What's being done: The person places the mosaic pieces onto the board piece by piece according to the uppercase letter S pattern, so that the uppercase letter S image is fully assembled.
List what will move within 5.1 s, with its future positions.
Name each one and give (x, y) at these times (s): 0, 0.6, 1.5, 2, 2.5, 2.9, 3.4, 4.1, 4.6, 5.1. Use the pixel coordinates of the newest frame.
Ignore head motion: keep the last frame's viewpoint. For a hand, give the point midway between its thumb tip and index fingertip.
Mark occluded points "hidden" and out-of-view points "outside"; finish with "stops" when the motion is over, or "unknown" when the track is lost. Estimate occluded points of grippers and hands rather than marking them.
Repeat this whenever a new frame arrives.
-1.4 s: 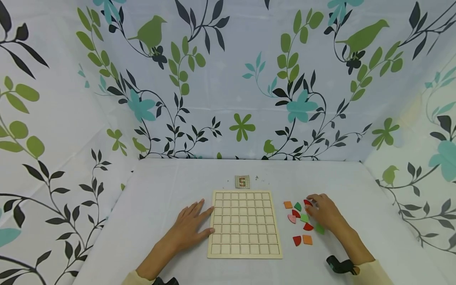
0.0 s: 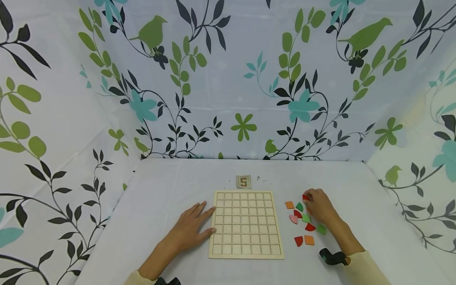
red quarter-circle tile: (306, 197) (287, 194) (253, 203) stops
orange square tile: hidden hidden (312, 211) (312, 211) (312, 211) (312, 211) (312, 211) (312, 211) (307, 204) (291, 194)
right hand: (299, 199) (281, 195) (247, 203) (247, 207) (252, 202) (285, 195) (305, 208) (305, 210) (302, 203) (285, 193)

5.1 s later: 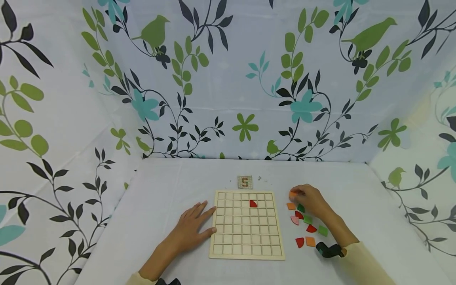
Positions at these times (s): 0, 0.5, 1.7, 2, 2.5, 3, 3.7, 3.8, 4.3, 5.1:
orange square tile: (293, 195) (261, 196) (244, 204) stops
right hand: (287, 194) (255, 195) (240, 204) (240, 204) (266, 199) (293, 203) (295, 206) (295, 207) (297, 208) (294, 205)

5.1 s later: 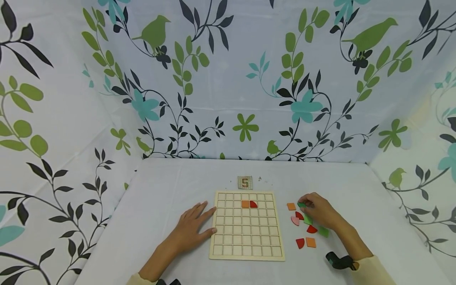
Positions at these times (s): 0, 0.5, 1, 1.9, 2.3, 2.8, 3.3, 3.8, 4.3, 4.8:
dark green quarter-circle tile: (302, 205) (297, 200) (297, 203) (265, 195) (242, 200) (237, 204) stops
right hand: (295, 205) (289, 202) (291, 202) (260, 195) (237, 200) (233, 204) (233, 206) (240, 204) (276, 200) (281, 204)

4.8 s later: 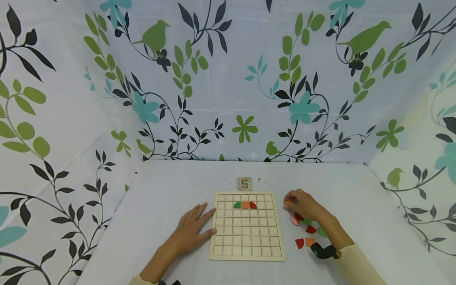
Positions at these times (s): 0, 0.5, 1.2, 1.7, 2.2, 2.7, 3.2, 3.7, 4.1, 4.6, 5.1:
orange square tile: (287, 204) (288, 204) (278, 199) (263, 200) (239, 212) stops
right hand: (280, 204) (281, 203) (272, 198) (257, 199) (234, 212) (233, 215) (233, 215) (247, 212) (277, 215) (282, 221) (282, 220)

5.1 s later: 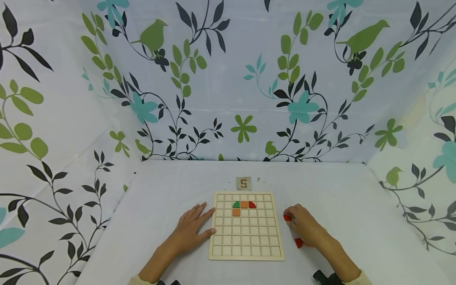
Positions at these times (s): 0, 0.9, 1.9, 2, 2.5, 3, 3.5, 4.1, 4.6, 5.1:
glossy red quarter-circle tile: (287, 218) (264, 210) (236, 220) stops
right hand: (282, 219) (256, 210) (232, 224) (231, 223) (233, 222) (239, 220) (274, 208) (302, 221) (303, 215) (302, 214)

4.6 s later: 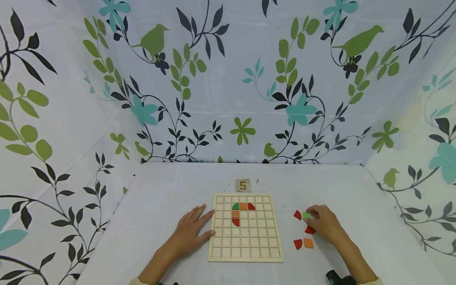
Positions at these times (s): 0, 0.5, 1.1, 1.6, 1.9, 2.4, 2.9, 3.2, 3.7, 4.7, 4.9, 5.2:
light green square tile: (307, 215) (307, 216) (306, 214) (303, 207) (295, 204) (271, 208) (251, 217) (247, 222) stops
right hand: (302, 216) (301, 215) (300, 214) (296, 206) (288, 204) (265, 208) (245, 217) (241, 223) (239, 225) (252, 214) (269, 207) (289, 210)

